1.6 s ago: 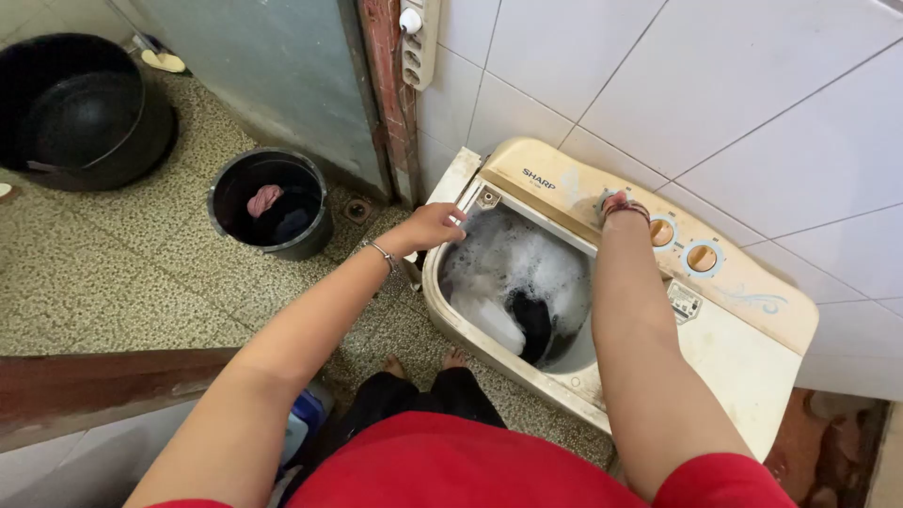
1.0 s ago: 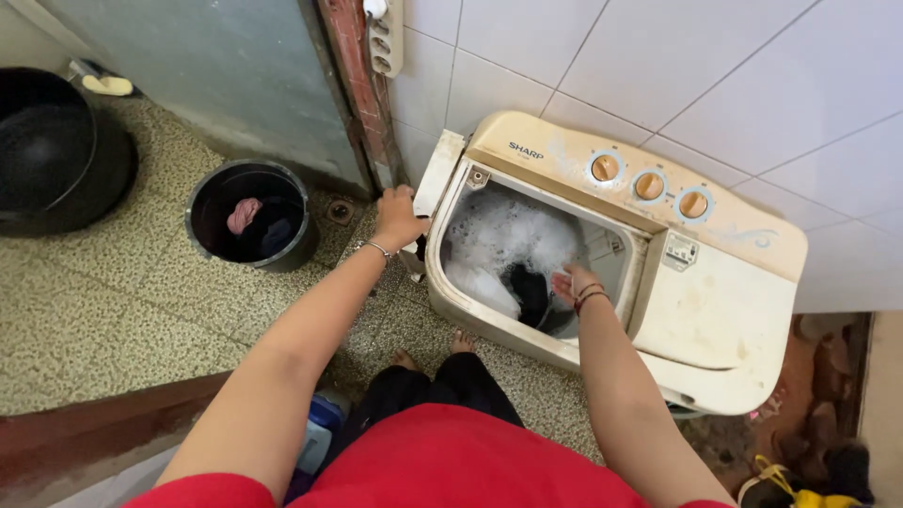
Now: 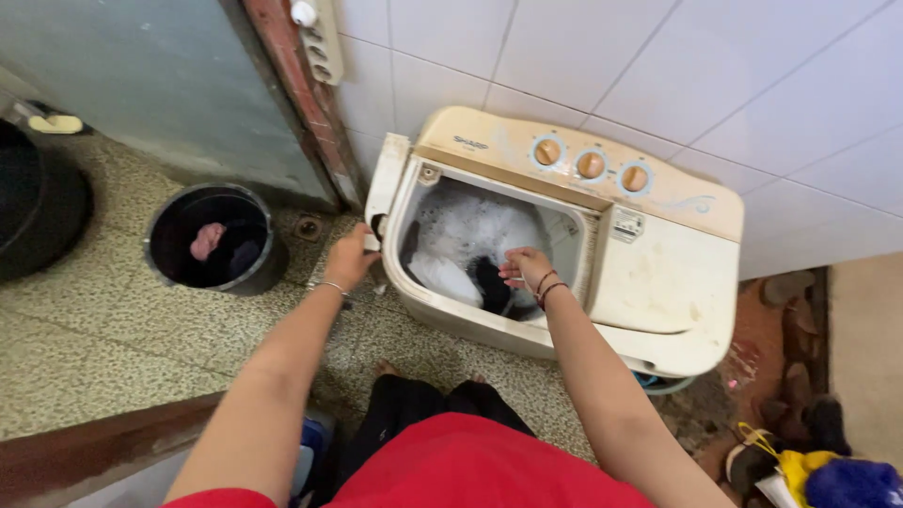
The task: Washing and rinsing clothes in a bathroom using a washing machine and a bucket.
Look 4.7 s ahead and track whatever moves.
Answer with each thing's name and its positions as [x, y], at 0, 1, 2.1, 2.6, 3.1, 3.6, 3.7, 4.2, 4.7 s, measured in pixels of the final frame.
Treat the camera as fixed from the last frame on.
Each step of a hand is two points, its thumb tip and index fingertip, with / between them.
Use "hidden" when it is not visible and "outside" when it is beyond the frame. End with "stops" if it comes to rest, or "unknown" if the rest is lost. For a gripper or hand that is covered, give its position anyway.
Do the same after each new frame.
cream washing machine lid: [384, 183] [567, 354] [506, 425] [506, 425] [506, 425] hidden hidden hidden hidden
left hand: [380, 255]/[369, 232] [583, 399]/[593, 394] [417, 280]/[392, 247] [347, 274]/[315, 237] [161, 289]/[133, 264] outside outside outside outside
right hand: [512, 254]/[509, 254] [657, 302]/[660, 297] [521, 304]/[516, 298] [404, 260]/[397, 251] [242, 265]/[238, 256] [89, 249]/[81, 241] [67, 253]/[60, 245] outside outside

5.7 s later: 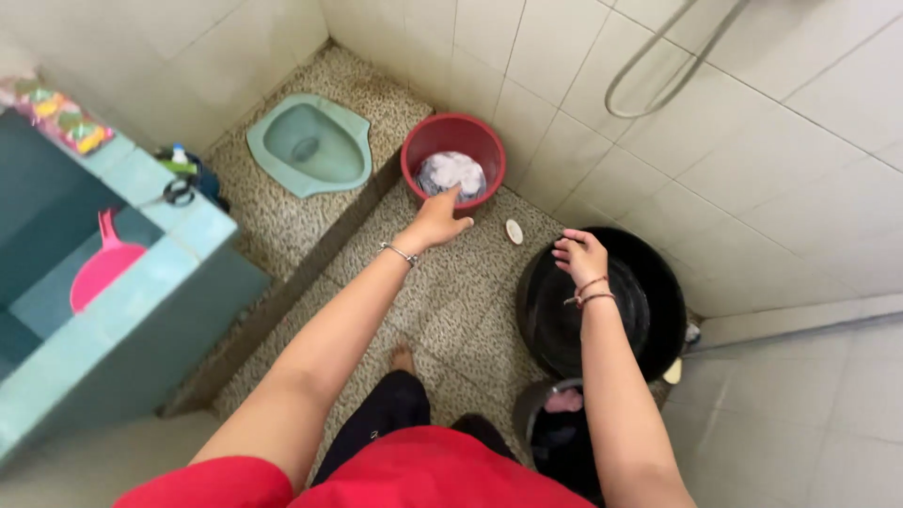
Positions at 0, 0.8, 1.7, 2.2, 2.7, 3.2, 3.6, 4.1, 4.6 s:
wet white garment: [453, 171] [453, 171] [457, 77] [464, 93] [475, 91] [505, 148] [466, 103] [456, 99] [457, 90]
left hand: [469, 221]/[458, 183] [459, 123]/[457, 107] [459, 124]/[462, 120] [468, 99]/[471, 98] [473, 95]/[477, 91] [467, 101]/[470, 100] [464, 103]/[466, 100] [491, 117]/[486, 108] [493, 96]/[496, 96]
right hand: [567, 239]/[565, 231] [543, 195]/[541, 189] [486, 126]/[490, 109] [491, 126]/[497, 128] [527, 86]/[532, 90] [496, 174]/[495, 166] [496, 117]/[499, 120] [535, 83]/[531, 89] [527, 82]/[520, 88]

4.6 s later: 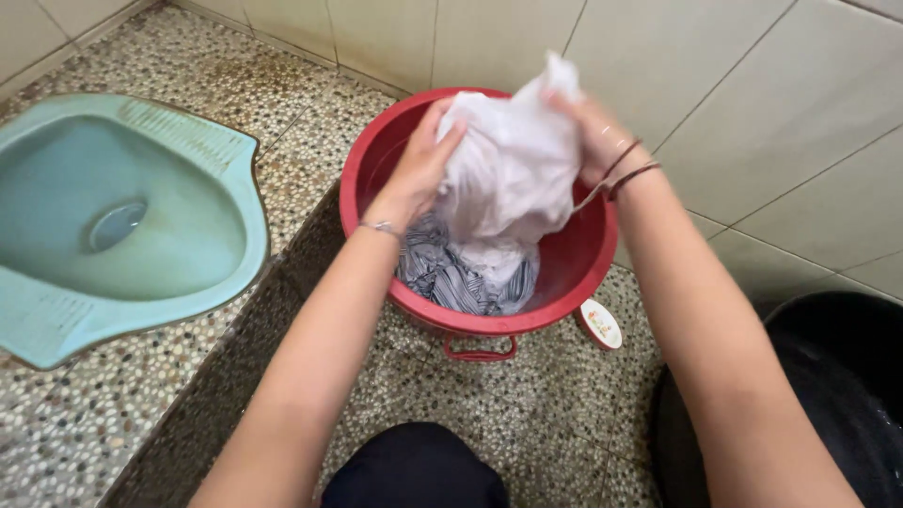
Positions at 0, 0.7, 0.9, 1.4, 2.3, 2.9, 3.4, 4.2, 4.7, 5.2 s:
wet white garment: [508, 172] [506, 202] [520, 175] [500, 169] [493, 174] [494, 184] [491, 211] [455, 187] [492, 185] [470, 176]
left hand: [471, 130]/[473, 128] [500, 141]/[515, 157] [490, 153]/[486, 150] [409, 95]/[418, 110] [403, 100]/[402, 104] [427, 102]/[420, 125] [507, 176]/[514, 164] [425, 101]/[400, 85] [512, 168]/[502, 154] [472, 112]/[481, 104]
right hand: [544, 96]/[523, 108] [515, 130]/[516, 145] [590, 132]/[578, 126] [619, 121]/[604, 123] [607, 123]/[605, 95] [591, 125]/[604, 122] [548, 136]/[548, 107] [507, 181]/[510, 184] [577, 82]/[568, 88] [495, 229]/[491, 178]

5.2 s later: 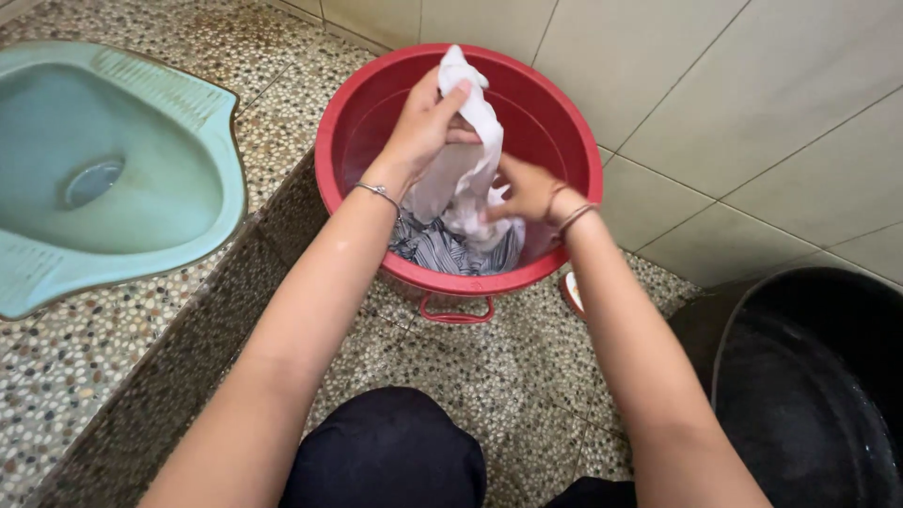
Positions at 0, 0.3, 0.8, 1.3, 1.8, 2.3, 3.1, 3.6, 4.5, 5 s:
wet white garment: [463, 155] [460, 147] [496, 151] [510, 140] [454, 143] [454, 169] [476, 176] [472, 188] [467, 193] [467, 195]
left hand: [467, 86]/[476, 78] [417, 55]/[429, 51] [465, 97]/[456, 108] [474, 121]/[462, 105] [433, 67]/[436, 67] [431, 93]/[439, 112] [477, 152]/[477, 136] [472, 157]/[472, 146] stops
right hand: [487, 213]/[484, 160] [508, 147]/[511, 144] [580, 64]/[561, 74] [567, 93]/[581, 30] [473, 166]/[483, 125] [484, 159]/[492, 164] [514, 128]/[511, 127] [491, 149]/[494, 146] [486, 156]/[487, 155] [485, 151]/[485, 155]

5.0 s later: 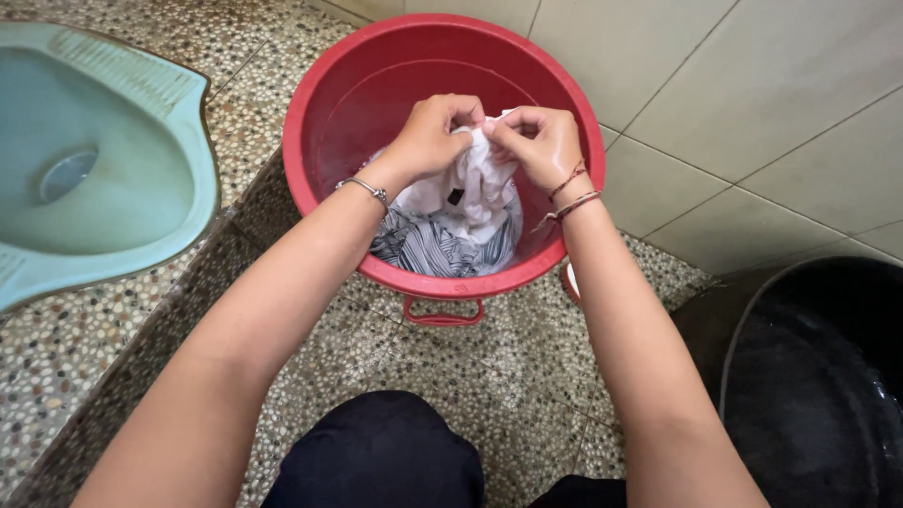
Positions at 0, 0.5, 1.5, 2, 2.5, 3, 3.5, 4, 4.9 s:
left hand: [473, 137]/[476, 127] [469, 137]/[476, 135] [470, 141]/[476, 138] [461, 130]/[468, 110] [463, 148]/[485, 117] [496, 138]/[485, 121] [486, 119]/[490, 122] [480, 114]/[473, 103] [474, 150]/[463, 139]
right hand: [492, 129]/[492, 133] [490, 128]/[489, 130] [490, 129]/[487, 132] [498, 120]/[493, 115] [487, 135]/[496, 131] [513, 109]/[512, 116] [511, 113]/[500, 99] [490, 116]/[490, 106] [483, 136]/[484, 132]

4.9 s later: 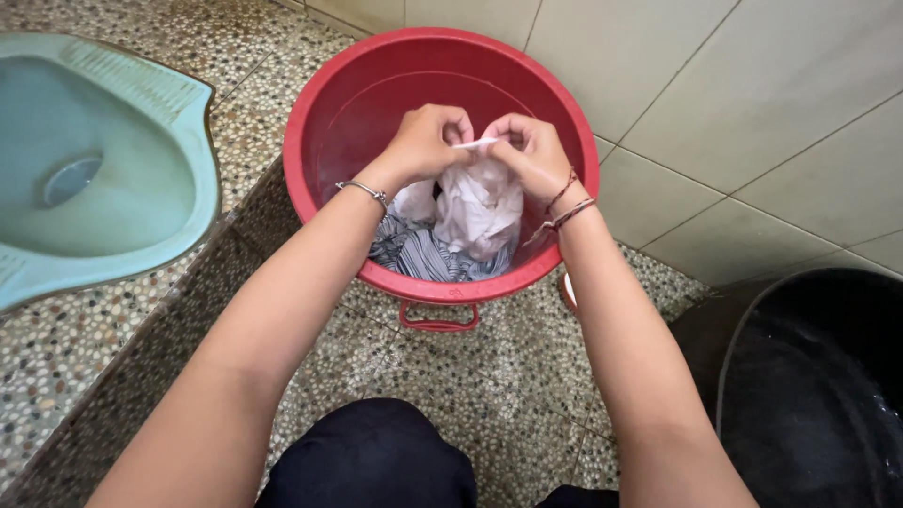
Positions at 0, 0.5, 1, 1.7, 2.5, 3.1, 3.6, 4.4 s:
wet white garment: [476, 195] [475, 195] [477, 191] [476, 187] [477, 198] [475, 190] [497, 147] [522, 105]
left hand: [476, 160]/[465, 149] [465, 155]/[462, 141] [480, 148]/[480, 146] [473, 129]/[477, 136] [477, 137]/[474, 138] [474, 123]/[472, 127] [465, 138]/[460, 121] [440, 25]/[439, 19]
right hand: [485, 146]/[486, 142] [485, 145]/[485, 141] [498, 128]/[496, 127] [494, 131]/[488, 139] [493, 153]/[487, 160] [491, 151]/[484, 147] [551, 52]/[555, 46] outside

